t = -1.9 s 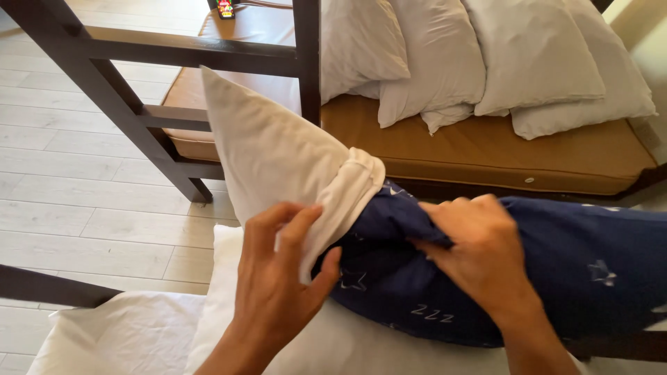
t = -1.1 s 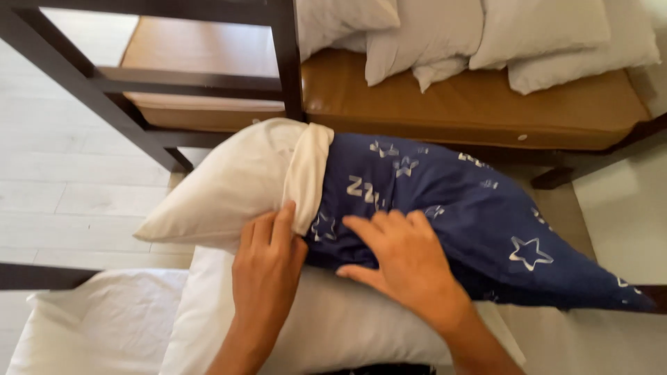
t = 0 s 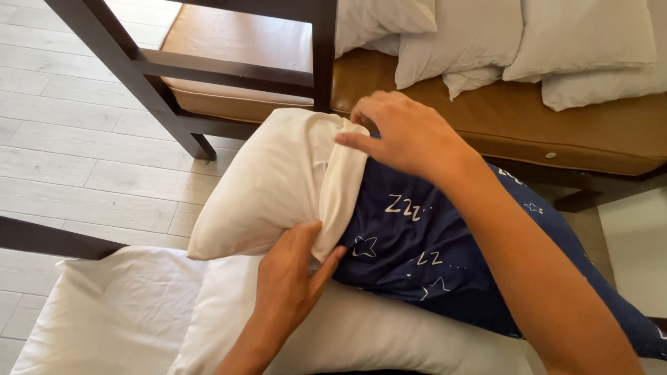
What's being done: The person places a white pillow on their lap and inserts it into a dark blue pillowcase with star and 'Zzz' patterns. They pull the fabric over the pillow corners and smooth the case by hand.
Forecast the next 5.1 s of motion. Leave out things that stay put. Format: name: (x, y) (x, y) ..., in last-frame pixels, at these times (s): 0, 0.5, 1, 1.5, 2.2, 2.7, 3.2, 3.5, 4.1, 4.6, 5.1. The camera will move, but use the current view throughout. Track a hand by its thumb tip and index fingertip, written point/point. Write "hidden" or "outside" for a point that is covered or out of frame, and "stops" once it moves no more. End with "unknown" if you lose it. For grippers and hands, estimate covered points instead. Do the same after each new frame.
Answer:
navy pillow with star and Zzz print: (453, 245) (431, 249) (430, 255) (422, 255) (415, 258) (418, 289) (395, 249) (421, 202) (466, 209) (456, 212) (458, 220)
white pillowcase: (287, 185) (279, 189) (276, 184) (273, 189) (266, 202) (287, 202) (257, 179) (261, 91) (291, 164) (298, 168) (295, 180)
left hand: (340, 251)/(321, 227) (191, 227)/(178, 223) (337, 251)/(315, 213) (311, 251)/(295, 235) (306, 283)/(280, 263) (353, 256)/(328, 205) (229, 205)/(253, 205) (224, 236)/(247, 225) (338, 226)/(321, 193) (302, 221)/(310, 204) (318, 241)/(304, 235)
right hand: (341, 140)/(362, 126) (358, 155)/(358, 138) (364, 154)/(359, 143) (359, 164)/(367, 147) (350, 175)/(361, 147) (371, 198)/(375, 176) (330, 161)/(345, 155) (353, 106)/(382, 51) (348, 228)/(344, 182) (345, 239)/(361, 206) (347, 234)/(360, 197)

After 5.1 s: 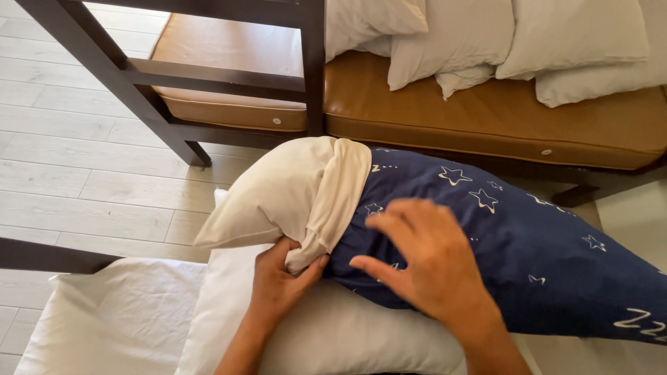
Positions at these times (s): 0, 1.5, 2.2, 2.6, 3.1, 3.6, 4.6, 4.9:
navy pillow with star and Zzz print: (469, 237) (422, 285) (428, 266) (515, 149) (482, 227) (486, 232) (449, 269) (457, 262)
white pillowcase: (297, 198) (296, 206) (300, 151) (290, 87) (307, 189) (286, 195) (277, 234) (282, 208)
left hand: (323, 262)/(309, 255) (278, 260)/(260, 236) (209, 247)/(239, 251) (302, 220)/(255, 183) (301, 235)/(311, 225) (346, 271)/(343, 231) (265, 337)/(268, 316) (349, 280)/(302, 228)
right hand: (356, 259)/(369, 220) (371, 176)/(391, 181) (405, 160)/(421, 147) (347, 153)/(401, 89) (347, 270)/(360, 226) (345, 284)/(342, 267) (346, 285)/(371, 245) (354, 242)/(376, 207)

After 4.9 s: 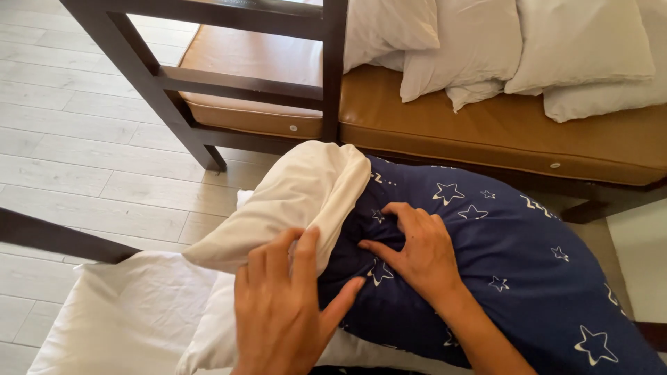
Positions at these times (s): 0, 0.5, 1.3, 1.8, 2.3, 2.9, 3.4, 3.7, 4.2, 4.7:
navy pillow with star and Zzz print: (464, 266) (435, 267) (409, 273) (406, 273) (409, 270) (457, 178) (464, 241) (454, 236) (446, 271) outside
white pillowcase: (297, 208) (298, 206) (288, 195) (245, 255) (243, 258) (197, 86) (311, 195) (309, 198) (278, 189) (423, 219)
left hand: (358, 278)/(314, 227) (277, 256)/(291, 267) (299, 218)/(284, 206) (307, 191)/(318, 165) (304, 160)/(293, 172) outside (322, 239)/(296, 208) (286, 253)/(289, 244) (229, 205)/(234, 208) (377, 205)/(398, 177)
right hand: (364, 246)/(385, 212) (377, 168)/(387, 145) (349, 196)/(373, 182) (341, 200)/(369, 182) (345, 200)/(372, 185) (395, 134)/(454, 50) (375, 300)/(367, 276) (390, 253)/(410, 215) (445, 271)/(474, 282) outside

